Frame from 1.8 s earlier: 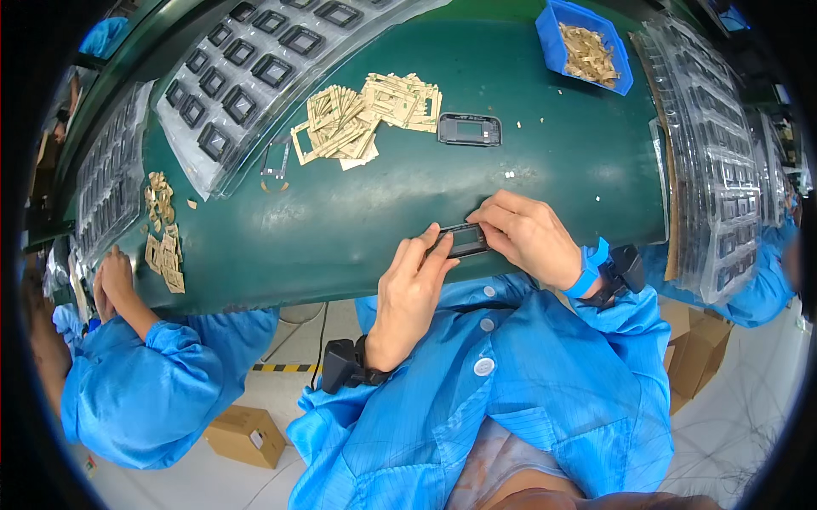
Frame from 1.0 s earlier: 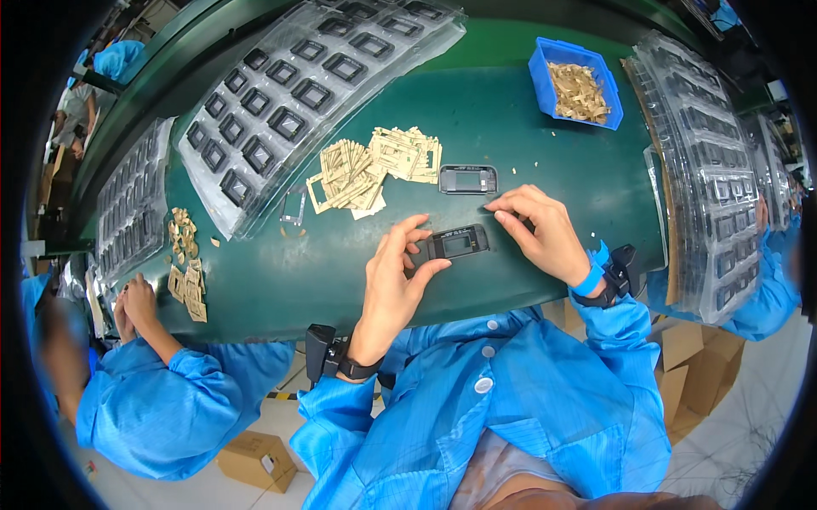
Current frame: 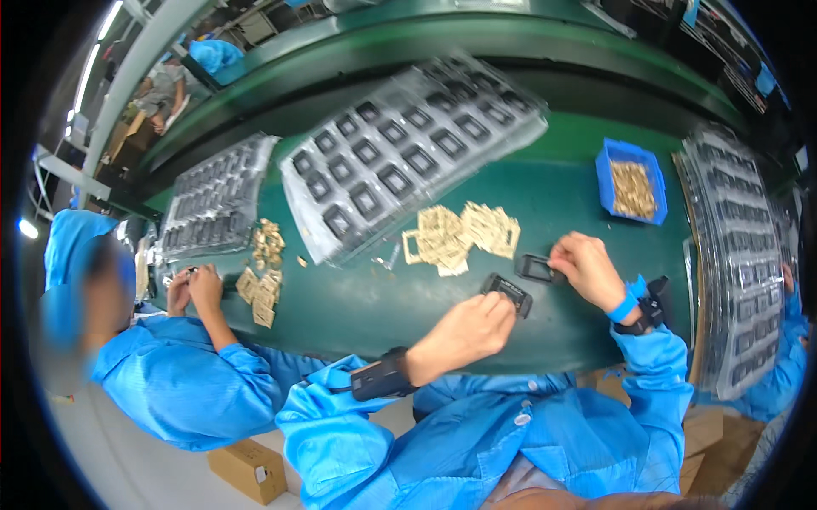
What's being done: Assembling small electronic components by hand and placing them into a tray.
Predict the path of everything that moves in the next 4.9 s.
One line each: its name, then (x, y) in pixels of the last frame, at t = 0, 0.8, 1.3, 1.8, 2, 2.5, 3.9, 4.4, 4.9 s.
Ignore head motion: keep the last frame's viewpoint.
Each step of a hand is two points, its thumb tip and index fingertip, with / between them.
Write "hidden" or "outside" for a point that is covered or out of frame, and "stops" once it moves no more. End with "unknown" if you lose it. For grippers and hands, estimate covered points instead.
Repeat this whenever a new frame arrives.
black plastic casing: (507, 293) (390, 101) hidden hidden hidden hidden hidden hidden hidden
black plastic casing: hidden hidden hidden (430, 46) (422, 92) (493, 318) (523, 328) (523, 308) (514, 307)
black plastic casing: hidden hidden hidden (447, 34) (450, 64) (559, 286) (510, 272) stops
left hand: (494, 319)/(506, 301) (372, 113)/(387, 105) (440, 82)/(440, 80) (408, 45)/(414, 40) (394, 82)/(410, 78) (479, 295)/(491, 293) (521, 315)/(523, 307) (501, 292)/(505, 274) (441, 239)/(439, 226)
right hand: (554, 261)/(558, 254) (419, 83)/(426, 81) (450, 73)/(455, 71) (446, 39)/(453, 39) (459, 65)/(462, 60) (566, 290)/(562, 280) (533, 331)/(529, 297) (526, 320)/(541, 286) (528, 324)/(525, 298)

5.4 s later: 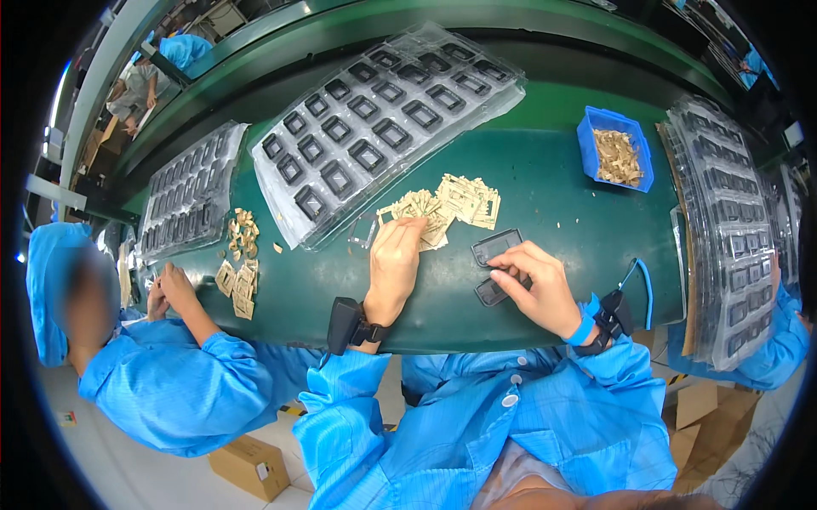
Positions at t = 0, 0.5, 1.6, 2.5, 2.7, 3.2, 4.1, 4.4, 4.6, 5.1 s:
pile of tan-backed lens frames: (423, 215) (422, 217) (421, 232) (430, 225) (435, 222) (421, 225) (423, 222) (419, 223) (417, 221) (428, 214)
pile of tan-backed lens frames: (468, 200) (468, 200) (468, 200) (452, 194) (451, 196) (451, 195) (459, 197) (459, 197) (455, 201) (473, 179)
left hand: (420, 234)/(423, 220) (428, 250)/(405, 183) (469, 285)/(414, 232) (448, 245)/(424, 194) (448, 242)/(424, 192) (428, 216)/(421, 200) (424, 236)/(399, 203) (455, 260)/(397, 220) (462, 237)/(399, 199) (448, 235)/(445, 204)
right hand: (496, 277)/(495, 263) (464, 250)/(460, 219) (437, 243)/(425, 202) (452, 206)/(457, 202) (454, 194)/(458, 190) (444, 204)/(447, 202) (447, 219)/(449, 199) (448, 232)/(443, 206) (466, 222)/(453, 182) (475, 189)/(463, 162)

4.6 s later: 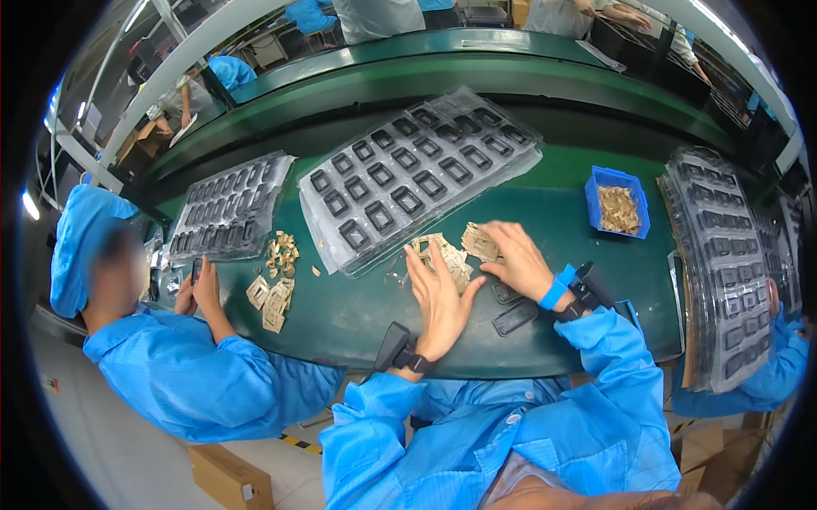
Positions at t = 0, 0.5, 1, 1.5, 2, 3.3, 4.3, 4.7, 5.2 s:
clear lens with tan backing frame: hidden (423, 253) (423, 253) (462, 241) (457, 234) (559, 303) (522, 335) stops
pile of tan-backed lens frames: (481, 241) (496, 226) stops
left hand: (481, 279)/(430, 241) (469, 277)/(468, 250) (479, 291)/(428, 255) (466, 280)/(453, 236) (463, 276)/(438, 233) (519, 314)/(522, 291) (507, 361)/(505, 353) (505, 362)/(502, 353) (503, 358)/(498, 351)
right hand: (485, 266)/(477, 230) (495, 238)/(486, 214) (474, 276)/(454, 231) (479, 244)/(479, 231) (464, 247)/(473, 233) (567, 305)/(568, 300) (530, 360)/(534, 351) stops

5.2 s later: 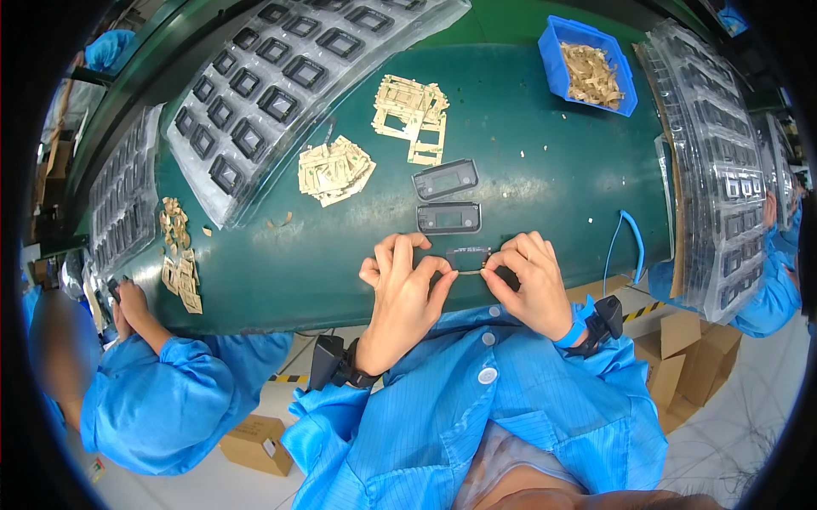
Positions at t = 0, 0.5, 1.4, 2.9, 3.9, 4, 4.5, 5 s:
left hand: (451, 279)/(443, 272) (453, 276)/(437, 260) (454, 272)/(438, 251) (443, 262)/(454, 248) (445, 284)/(454, 262) (445, 290)/(454, 266) (438, 303)/(450, 271) (442, 300)/(454, 273)
right hand: (489, 273)/(494, 268) (489, 269)/(497, 257) (492, 266)/(498, 249) (482, 260)/(485, 252) (492, 274)/(492, 260) (497, 280)/(491, 262) (506, 287)/(490, 265) (505, 289)/(489, 265)

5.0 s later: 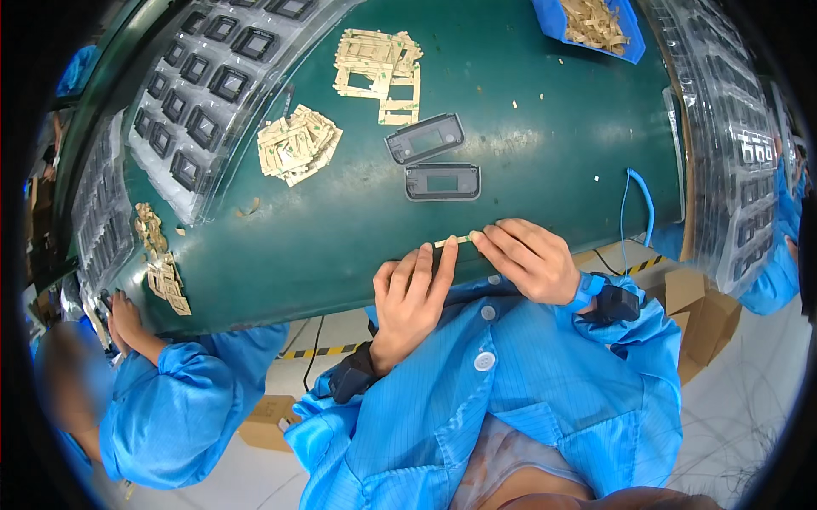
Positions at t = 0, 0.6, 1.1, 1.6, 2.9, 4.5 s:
clear lens with tan backing frame: (454, 242) (463, 239) (447, 220) (442, 209) (446, 227) (452, 235)
left hand: (434, 273)/(446, 243) (457, 266)/(462, 243) (465, 252)/(465, 239) (442, 238)/(453, 234) (459, 246)/(461, 245) (457, 255)/(465, 254)
right hand: (503, 257)/(484, 232) (508, 233)/(504, 216) (482, 236)/(485, 218) (488, 239)/(481, 222) (493, 245)/(486, 237) (485, 247)/(483, 243)

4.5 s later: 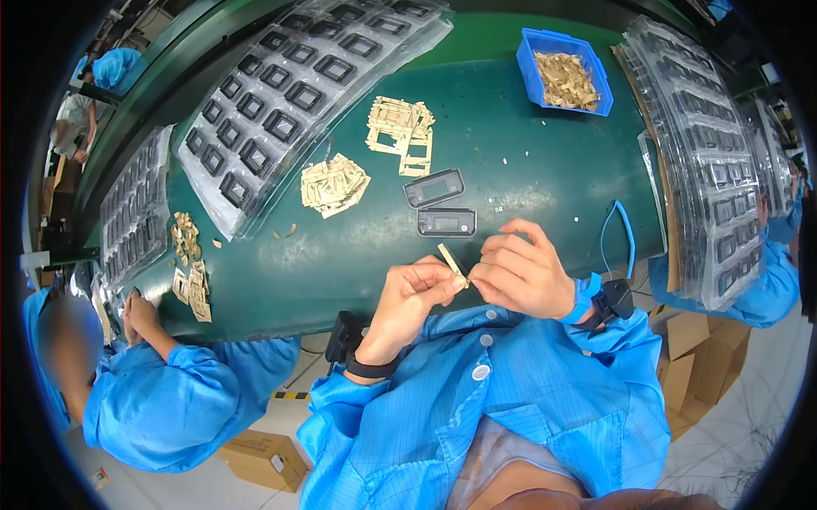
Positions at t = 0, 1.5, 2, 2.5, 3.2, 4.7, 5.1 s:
clear lens with tan backing frame: (453, 265) (445, 269) (459, 282) (469, 293) (461, 231) (473, 239) (469, 235)
left hand: (458, 283)/(464, 283) (437, 294)/(436, 296) (445, 295)/(447, 298) (461, 292)/(457, 300) (439, 242)/(453, 234) (452, 251)/(458, 257) (457, 253)/(462, 255)
right hand: (480, 276)/(478, 270) (595, 98)/(598, 96) (591, 85)/(582, 76) (471, 268)/(458, 260) (484, 219)/(474, 232) (487, 253)/(489, 245) (476, 255)/(482, 243)

